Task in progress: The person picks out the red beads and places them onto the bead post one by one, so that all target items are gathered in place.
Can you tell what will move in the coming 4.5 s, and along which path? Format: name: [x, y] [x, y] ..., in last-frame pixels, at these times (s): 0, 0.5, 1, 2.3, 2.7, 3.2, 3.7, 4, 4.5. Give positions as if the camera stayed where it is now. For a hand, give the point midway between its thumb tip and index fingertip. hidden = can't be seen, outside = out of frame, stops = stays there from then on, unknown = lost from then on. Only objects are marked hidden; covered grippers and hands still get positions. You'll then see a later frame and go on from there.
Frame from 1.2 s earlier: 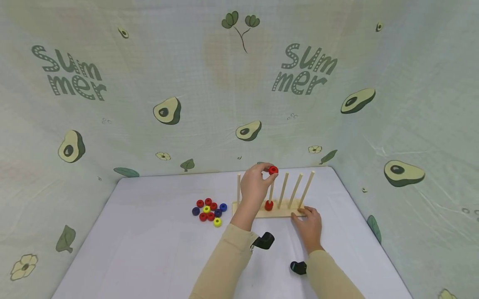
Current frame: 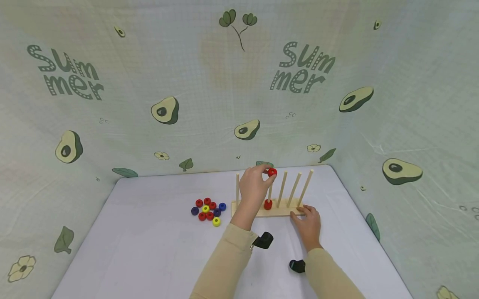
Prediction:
red bead: [272, 172] [272, 174] [269, 200] stops
left hand: [276, 173] [276, 175] [275, 175] [246, 190] [236, 196] [224, 204] [213, 209] [209, 213] [205, 217]

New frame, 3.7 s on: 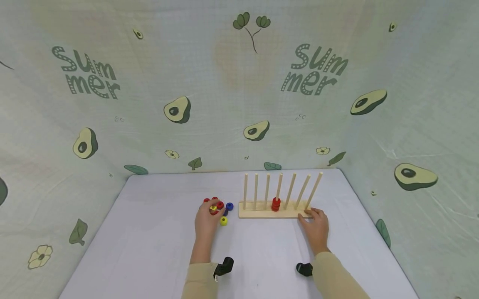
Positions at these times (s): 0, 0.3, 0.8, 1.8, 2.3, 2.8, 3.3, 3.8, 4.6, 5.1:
red bead: [210, 215] [210, 215] [210, 215] [210, 215] [209, 215] [209, 214] [210, 208] [216, 201] [230, 194] [246, 194]
left hand: [221, 208] [217, 211] [213, 216] [209, 218] [208, 218] [208, 217] [211, 210] [217, 203] [232, 197] [249, 196]

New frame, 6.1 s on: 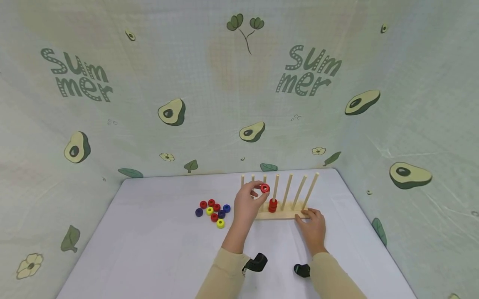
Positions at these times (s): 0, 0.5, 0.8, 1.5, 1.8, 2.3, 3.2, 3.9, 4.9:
red bead: [265, 189] [271, 181] [273, 179] [276, 172] stops
left hand: [267, 190] [274, 184] [276, 180] [281, 175] stops

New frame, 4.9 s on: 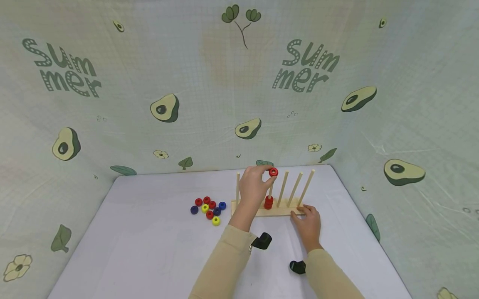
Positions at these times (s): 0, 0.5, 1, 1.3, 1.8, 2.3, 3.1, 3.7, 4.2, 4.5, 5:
red bead: [273, 172] [273, 172] [273, 173] [273, 173] [273, 173] [269, 196] stops
left hand: [277, 173] [277, 173] [277, 174] [277, 174] [277, 175] [277, 175] [260, 179] [234, 189] [220, 203] [213, 207] [211, 215]

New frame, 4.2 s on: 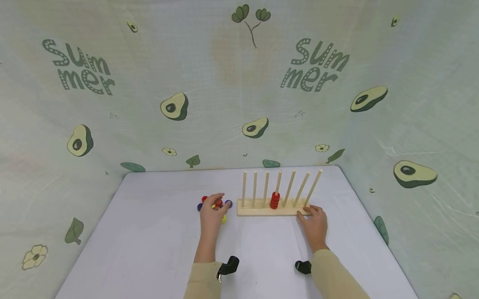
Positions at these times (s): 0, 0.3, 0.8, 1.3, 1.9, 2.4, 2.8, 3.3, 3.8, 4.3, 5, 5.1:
red bead: [216, 212] [216, 212] [216, 212] [216, 212] [216, 212] [216, 212] [216, 212] [216, 213] [218, 205] [227, 199] [246, 194] [249, 192]
left hand: [227, 200] [220, 205] [217, 213] [216, 214] [215, 214] [216, 215] [216, 216] [216, 215] [217, 207] [228, 202] [247, 196] [251, 194]

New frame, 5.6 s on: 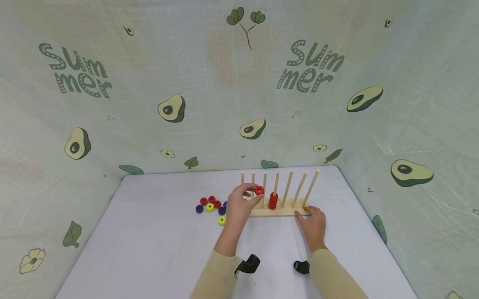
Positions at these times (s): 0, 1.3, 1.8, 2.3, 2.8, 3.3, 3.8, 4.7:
red bead: [259, 190] [278, 172] stops
left hand: [262, 192] [281, 175] stops

